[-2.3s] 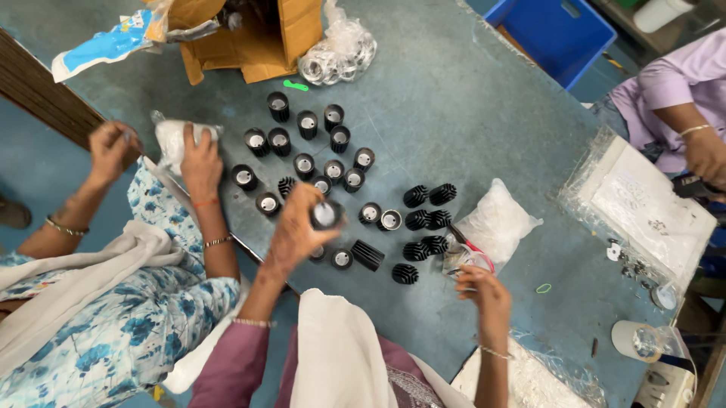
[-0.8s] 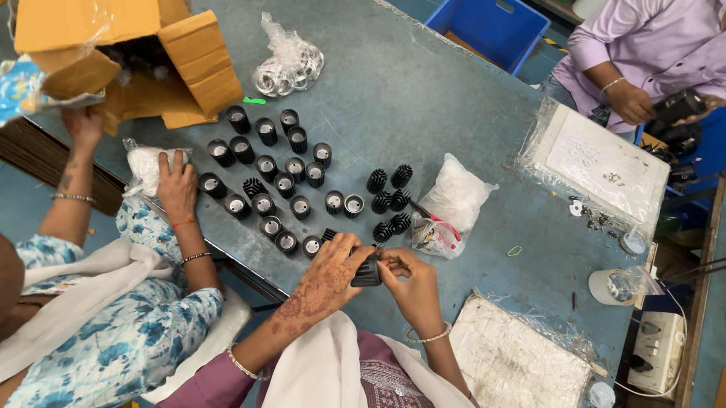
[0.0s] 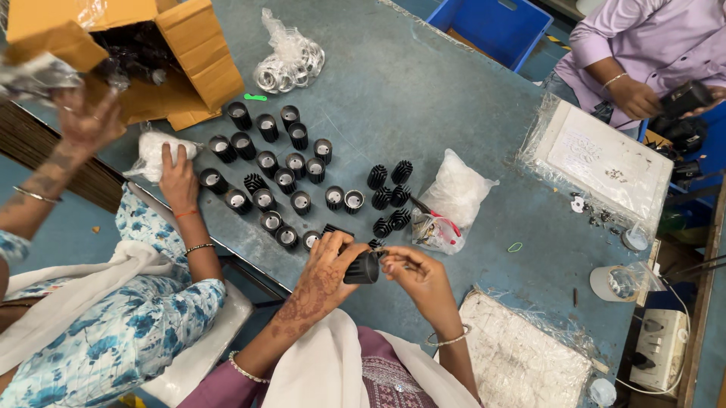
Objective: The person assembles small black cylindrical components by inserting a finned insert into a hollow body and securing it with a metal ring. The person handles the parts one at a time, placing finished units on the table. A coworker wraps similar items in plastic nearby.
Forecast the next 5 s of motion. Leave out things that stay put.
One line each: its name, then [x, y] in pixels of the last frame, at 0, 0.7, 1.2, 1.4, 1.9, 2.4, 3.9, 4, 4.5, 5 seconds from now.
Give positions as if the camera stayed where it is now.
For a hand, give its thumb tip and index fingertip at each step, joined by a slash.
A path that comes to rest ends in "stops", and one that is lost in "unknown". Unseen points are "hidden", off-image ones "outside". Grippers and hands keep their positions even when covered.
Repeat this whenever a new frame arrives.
black finned cylindrical housing: [362, 267] [357, 274] [325, 270] [326, 271] [345, 276] [349, 271] stops
left hand: [362, 280]/[366, 248] [370, 285]/[368, 257] [342, 285]/[333, 259] [342, 290]/[337, 267] [350, 297]/[362, 271] [354, 292]/[371, 270] [281, 228]/[286, 220] [304, 222]/[309, 215] [345, 228]/[340, 208] [368, 212]/[366, 190]
right hand: [390, 267]/[386, 250] [392, 266]/[383, 261] [431, 255]/[422, 250] [449, 251]/[442, 247] [424, 230]/[425, 228] [428, 228]/[427, 222] [442, 235]/[440, 249] [436, 231]/[440, 240] [410, 263]/[407, 267] [405, 260]/[404, 256]

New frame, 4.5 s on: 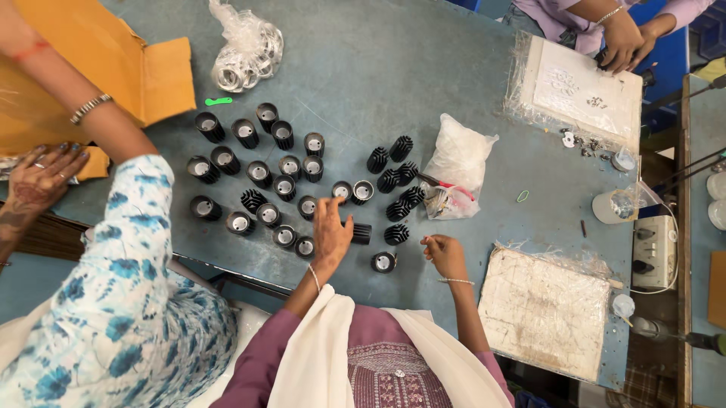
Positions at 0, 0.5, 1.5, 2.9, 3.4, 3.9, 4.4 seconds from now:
black finned cylindrical housing with silver rim: [362, 192] [362, 192] hidden [388, 221] [412, 268] [423, 286] [431, 310]
left hand: [352, 218]/[342, 200] [370, 196]/[363, 175] [376, 182]/[373, 156] [402, 232]/[395, 200] [423, 281]/[420, 254] [428, 300]/[423, 232] [456, 330]/[413, 255]
right hand: [424, 236]/[421, 240] [419, 235]/[416, 231] [431, 244]/[426, 242] [397, 223]/[400, 214] [423, 270]/[407, 270] [431, 283]/[426, 268] [447, 295]/[429, 288]

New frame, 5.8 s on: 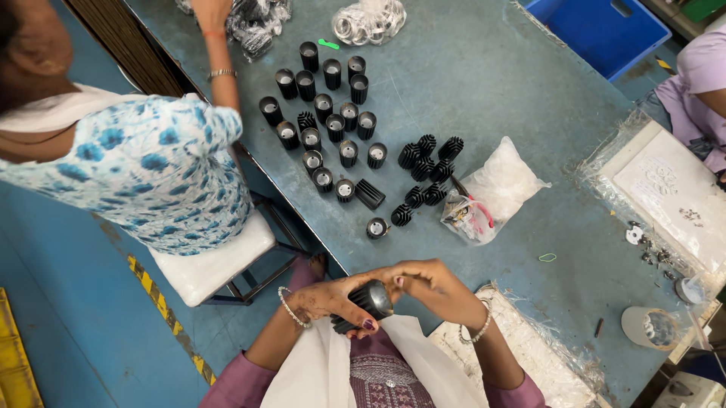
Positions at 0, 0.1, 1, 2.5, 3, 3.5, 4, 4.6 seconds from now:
black finned cylindrical housing with silver rim: [363, 306] [364, 308] [375, 300] [358, 259] [359, 264] [352, 283] [349, 269] [353, 249]
left hand: [370, 325]/[393, 294] [375, 325]/[388, 303] [366, 327]/[393, 270] [352, 279]/[369, 254] [355, 288]/[376, 267] [331, 304]/[366, 289] [338, 297]/[373, 276] [354, 268]/[368, 225]
right hand: [395, 283]/[380, 279] [391, 294]/[380, 277] [389, 295]/[382, 275] [365, 251]/[369, 240] [367, 257]/[365, 237] [364, 260]/[355, 257] [383, 243]/[374, 240] [363, 268]/[360, 250]

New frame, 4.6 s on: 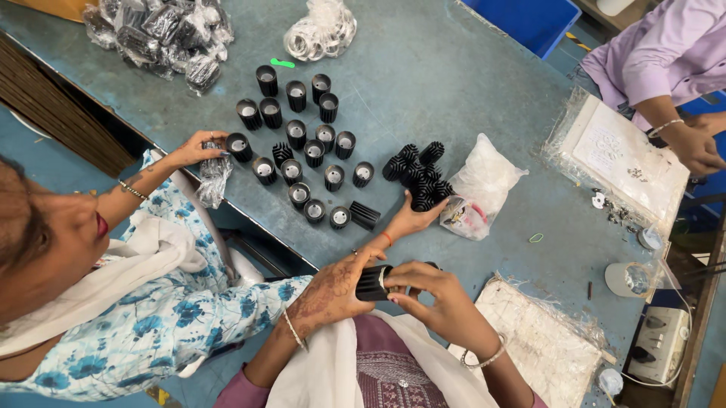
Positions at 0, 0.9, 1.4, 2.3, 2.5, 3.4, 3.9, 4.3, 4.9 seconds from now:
black finned cylindrical housing with silver rim: [374, 283] [376, 287] [367, 267] [363, 265] [364, 266] [372, 268] [372, 275] [367, 261] [355, 261]
left hand: [377, 301]/[381, 253] [372, 303]/[375, 252] [370, 286]/[357, 246] [360, 285]/[346, 238] [362, 285]/[348, 237] [375, 294]/[373, 257] [379, 144]/[454, 205] [386, 145]/[454, 209] [361, 272]/[362, 269]
right hand: [394, 303]/[386, 285] [391, 300]/[400, 297] [385, 272]/[390, 269] [381, 261]/[376, 256] [378, 261]/[381, 261] [397, 266]/[389, 259] [395, 284]/[396, 278] [388, 261]/[393, 259] [413, 254]/[403, 239]

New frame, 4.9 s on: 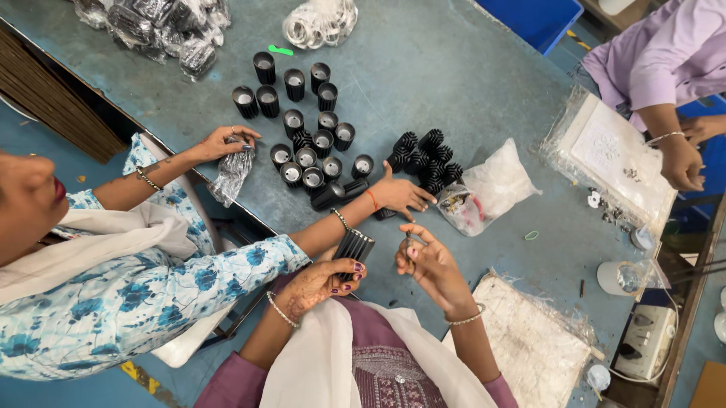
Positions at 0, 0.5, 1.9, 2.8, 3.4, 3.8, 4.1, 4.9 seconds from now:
black finned cylindrical housing: [415, 245] [424, 266] stops
black finned cylindrical housing with silver rim: [352, 254] [338, 265] [317, 259] [330, 253] stops
left hand: [357, 265]/[358, 262] [342, 278]/[343, 266] [324, 273]/[327, 272] [338, 262]/[337, 259] stops
right hand: [410, 249]/[401, 233] [420, 302]/[415, 291] [435, 283]/[432, 278] [465, 195]/[461, 200] [470, 197]/[466, 198] [468, 196]/[469, 201] [472, 203]/[469, 201] [462, 205]/[470, 201]

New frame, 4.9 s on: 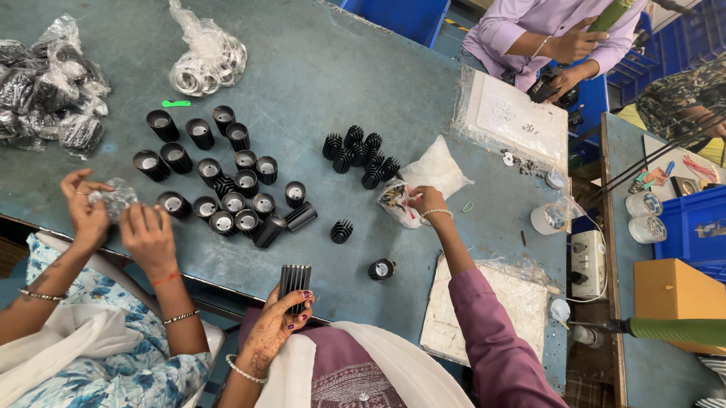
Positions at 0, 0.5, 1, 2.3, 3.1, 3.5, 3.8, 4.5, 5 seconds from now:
black finned cylindrical housing with silver rim: [295, 288] [295, 289] [320, 298] [325, 325] [324, 316] [319, 316] [320, 309] [317, 292] [313, 290]
left hand: [304, 293]/[303, 288] [307, 294]/[306, 285] [321, 309]/[331, 288] [315, 334]/[344, 327] [322, 339]/[341, 313] [323, 335]/[340, 311] [322, 326]/[338, 307] [319, 303]/[332, 286] [318, 298]/[329, 283]
right hand: [401, 199]/[408, 193] [405, 197]/[405, 187] [349, 300]/[332, 283] [356, 332]/[346, 320] [353, 323]/[349, 311] [348, 323]/[345, 314] [345, 311]/[350, 301] [341, 285]/[347, 279] [342, 276]/[348, 268]

